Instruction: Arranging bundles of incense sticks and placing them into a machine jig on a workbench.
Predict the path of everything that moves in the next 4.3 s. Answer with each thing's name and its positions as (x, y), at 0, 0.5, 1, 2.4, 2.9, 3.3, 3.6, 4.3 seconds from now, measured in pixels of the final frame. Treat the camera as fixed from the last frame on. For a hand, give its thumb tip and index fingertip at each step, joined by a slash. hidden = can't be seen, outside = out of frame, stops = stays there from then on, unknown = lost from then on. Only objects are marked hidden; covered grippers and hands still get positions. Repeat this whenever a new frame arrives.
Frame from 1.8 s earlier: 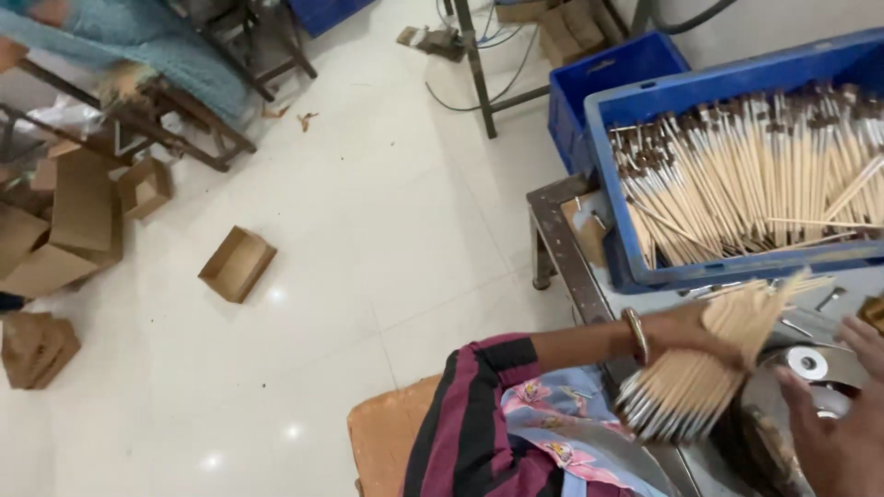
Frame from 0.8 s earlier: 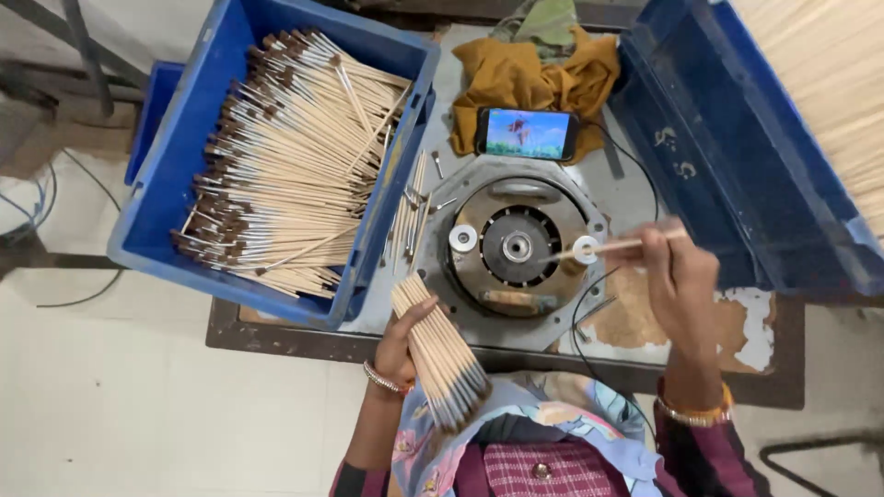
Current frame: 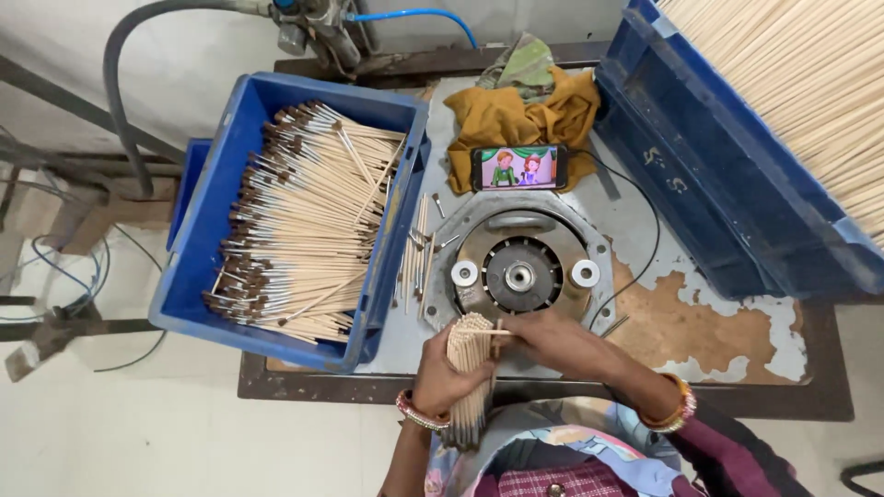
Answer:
large bundle of wooden paintbrushes: (468, 380) (455, 395) (470, 385) (450, 397) (460, 392) (465, 389) (457, 377) (465, 384)
small bundle of wooden paintbrushes: (518, 334) (532, 280) (524, 332) (531, 282) (535, 276) (537, 302) (580, 271) (525, 320)
left hand: (484, 362)/(473, 326) (460, 369)/(453, 351) (493, 372)/(489, 338) (448, 364)/(444, 350) (457, 348)/(457, 341) (472, 358)/(461, 336) (475, 348)/(467, 326) (482, 363)/(476, 324)
right hand: (505, 341)/(508, 328) (525, 284)/(521, 275) (511, 345)/(514, 335) (525, 287)/(517, 273) (550, 284)/(536, 262) (517, 307)/(509, 294) (553, 292)/(545, 272) (525, 330)/(511, 309)

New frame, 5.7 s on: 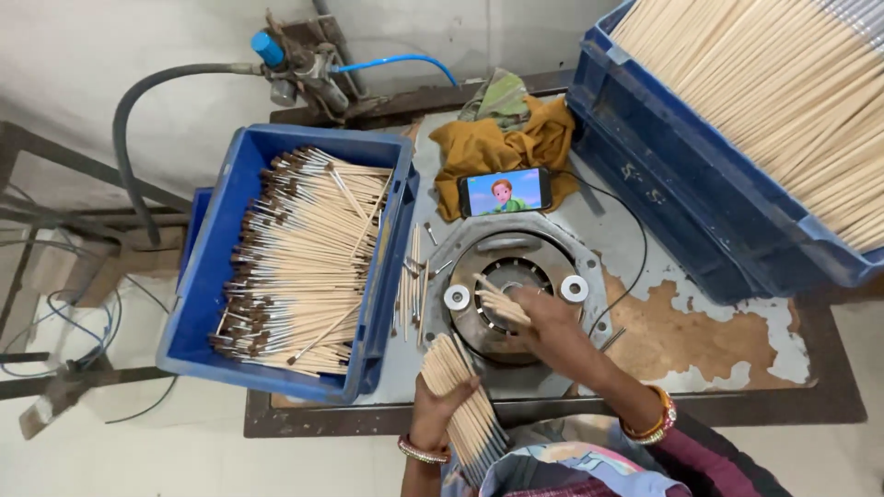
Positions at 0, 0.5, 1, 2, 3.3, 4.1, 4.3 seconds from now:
small bundle of wooden paintbrushes: (524, 316) (525, 303) (531, 350) (515, 363) (541, 340) (531, 345) (542, 298)
left hand: (471, 378)/(461, 361) (468, 391)/(458, 374) (489, 389)/(484, 360) (497, 402)/(494, 364) (487, 383)/(473, 345) (492, 385)/(480, 352) (468, 371)/(459, 355)
right hand: (510, 326)/(508, 300) (530, 305)/(518, 289) (522, 361)/(502, 339) (505, 378)/(495, 354) (523, 356)/(515, 337) (516, 362)/(505, 328) (537, 298)/(524, 274)

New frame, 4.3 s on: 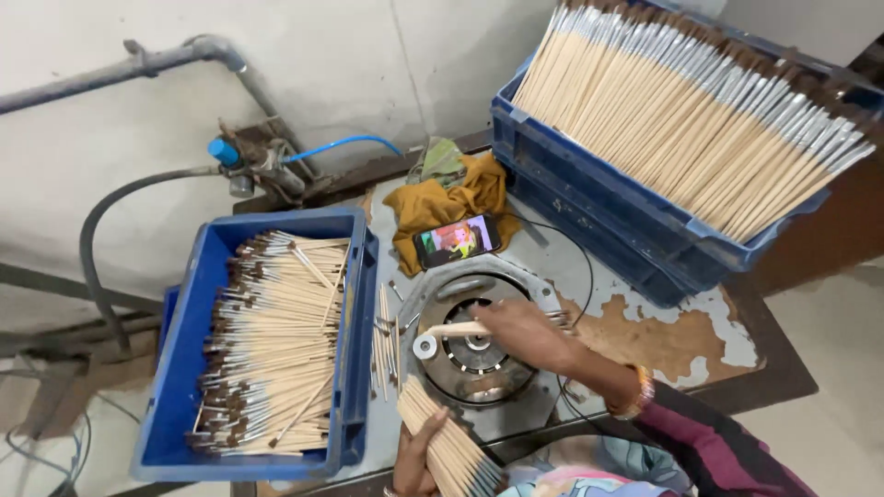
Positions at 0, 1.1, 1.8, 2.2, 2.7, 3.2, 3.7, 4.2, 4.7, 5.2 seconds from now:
large bundle of wooden paintbrushes: (445, 440) (447, 460) (446, 456) (450, 443) (450, 465) (450, 442) (454, 452) (449, 460) (453, 446) (446, 473)
small bundle of wooden paintbrushes: (496, 327) (490, 338) (493, 334) (476, 397) (496, 339) (517, 335) (490, 350) (495, 337) (496, 393) (491, 342)
left hand: (445, 412)/(435, 398) (443, 432)/(440, 423) (445, 424)/(445, 416) (466, 428)/(453, 399) (444, 434)/(440, 421) (463, 418)/(451, 400) (461, 428)/(449, 411) (443, 426)/(442, 416) (466, 428)/(456, 396) (443, 437)/(440, 427)
right hand: (491, 328)/(476, 308) (490, 336)/(475, 318) (493, 335)/(477, 317) (473, 389)/(463, 372) (494, 337)/(479, 322) (491, 359)/(484, 344) (476, 362)/(467, 342) (494, 335)/(478, 317) (483, 401)/(473, 382) (485, 341)/(473, 326)

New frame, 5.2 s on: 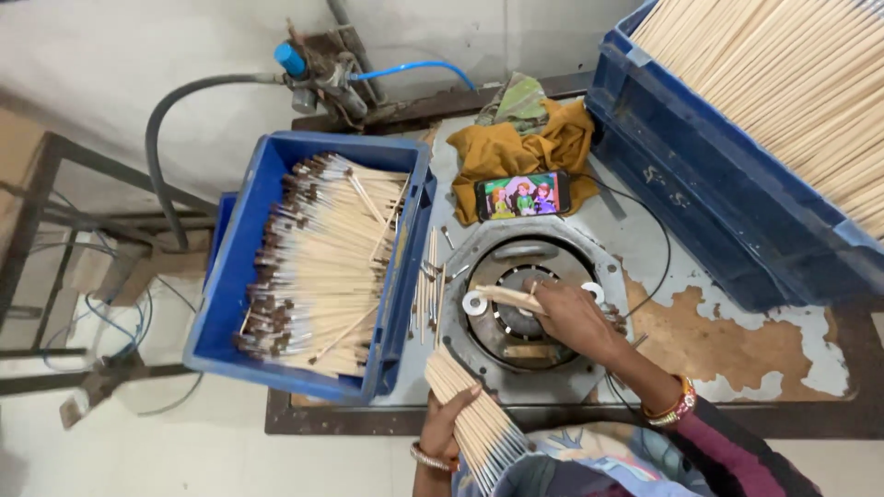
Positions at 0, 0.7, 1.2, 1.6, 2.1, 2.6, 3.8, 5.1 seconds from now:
large bundle of wooden paintbrushes: (471, 421) (477, 402) (481, 395) (471, 404) (472, 381) (479, 402) (497, 401) (469, 417)
small bundle of wooden paintbrushes: (543, 306) (545, 298) (558, 332) (541, 297) (572, 294) (538, 318) (551, 330) (566, 386)
left hand: (474, 388)/(472, 376) (476, 372)/(475, 360) (502, 381)/(492, 343) (480, 380)/(467, 356) (495, 367)/(484, 348) (489, 381)/(479, 360) (507, 376)/(502, 359) (468, 392)/(466, 378)
right hand: (537, 304)/(528, 286) (542, 304)/(530, 283) (531, 338)/(532, 320) (533, 296)/(527, 277) (554, 321)/(547, 287) (519, 326)/(519, 303) (518, 336)/(525, 334) (545, 417)/(542, 405)

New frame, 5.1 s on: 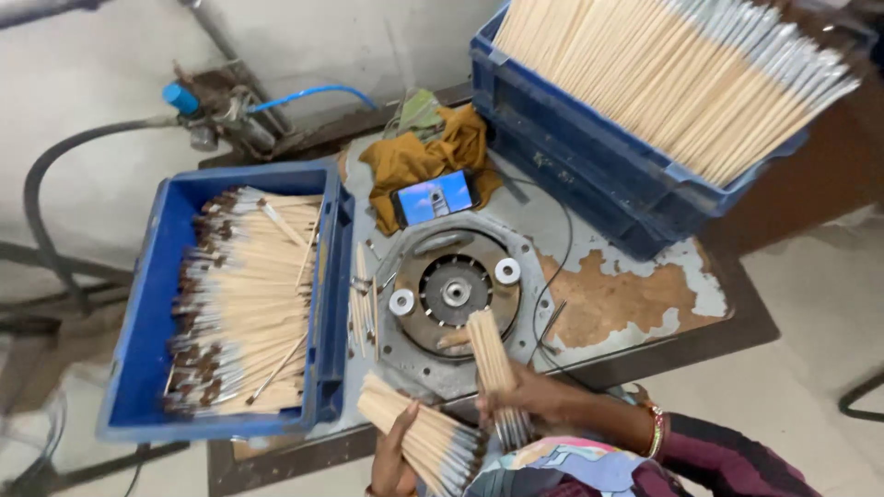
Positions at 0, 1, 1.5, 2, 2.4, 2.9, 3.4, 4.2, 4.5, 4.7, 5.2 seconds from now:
large bundle of wooden paintbrushes: (420, 433) (421, 433) (419, 430) (425, 428) (423, 424) (420, 429) (439, 421) (412, 425) stops
small bundle of wooden paintbrushes: (497, 377) (677, 51) (704, 55) (694, 48) hidden hidden hidden hidden hidden hidden hidden
small bundle of wooden paintbrushes: hidden hidden hidden hidden hidden hidden hidden (452, 284) (430, 347) (457, 343) (454, 291)
left hand: (414, 408)/(412, 396) (414, 407)/(415, 399) (412, 404)/(412, 398) (415, 405)/(413, 396) (412, 401)/(415, 399) (411, 406)/(413, 400) (450, 402)/(436, 378) (402, 397)/(400, 387) (431, 400)/(421, 380) (435, 391)/(425, 373) (421, 404)/(418, 392)
right hand: (483, 411)/(481, 401) (653, 77)/(676, 59) (686, 75)/(705, 51) (714, 49)/(662, 31) (702, 64)/(668, 20) (626, 110)/(607, 88) (497, 294)/(492, 274) (450, 297)/(451, 289) (431, 358)/(428, 346) (459, 351)/(459, 348) (449, 295)/(450, 290)

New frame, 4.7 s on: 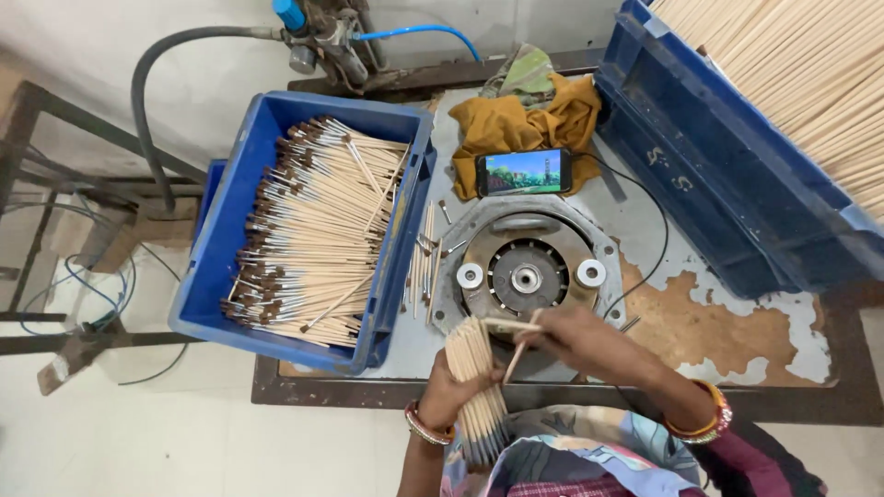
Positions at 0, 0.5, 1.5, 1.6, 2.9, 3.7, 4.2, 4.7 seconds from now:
small bundle of wooden paintbrushes: (533, 327) (537, 271) (527, 319) (513, 344) (536, 335) (525, 342) (538, 284) (555, 279)
left hand: (495, 367)/(486, 346) (473, 373)/(471, 361) (486, 374)/(477, 350) (489, 372)/(481, 347) (495, 371)/(489, 348) (495, 375)/(489, 353) (471, 369)/(472, 362) (484, 364)/(479, 350)
right hand: (533, 336)/(533, 333) (531, 274)/(533, 269) (518, 327)/(504, 312) (515, 343)/(500, 323) (532, 343)/(525, 329) (524, 348)/(519, 335) (538, 277)/(530, 268) (560, 286)/(547, 272)

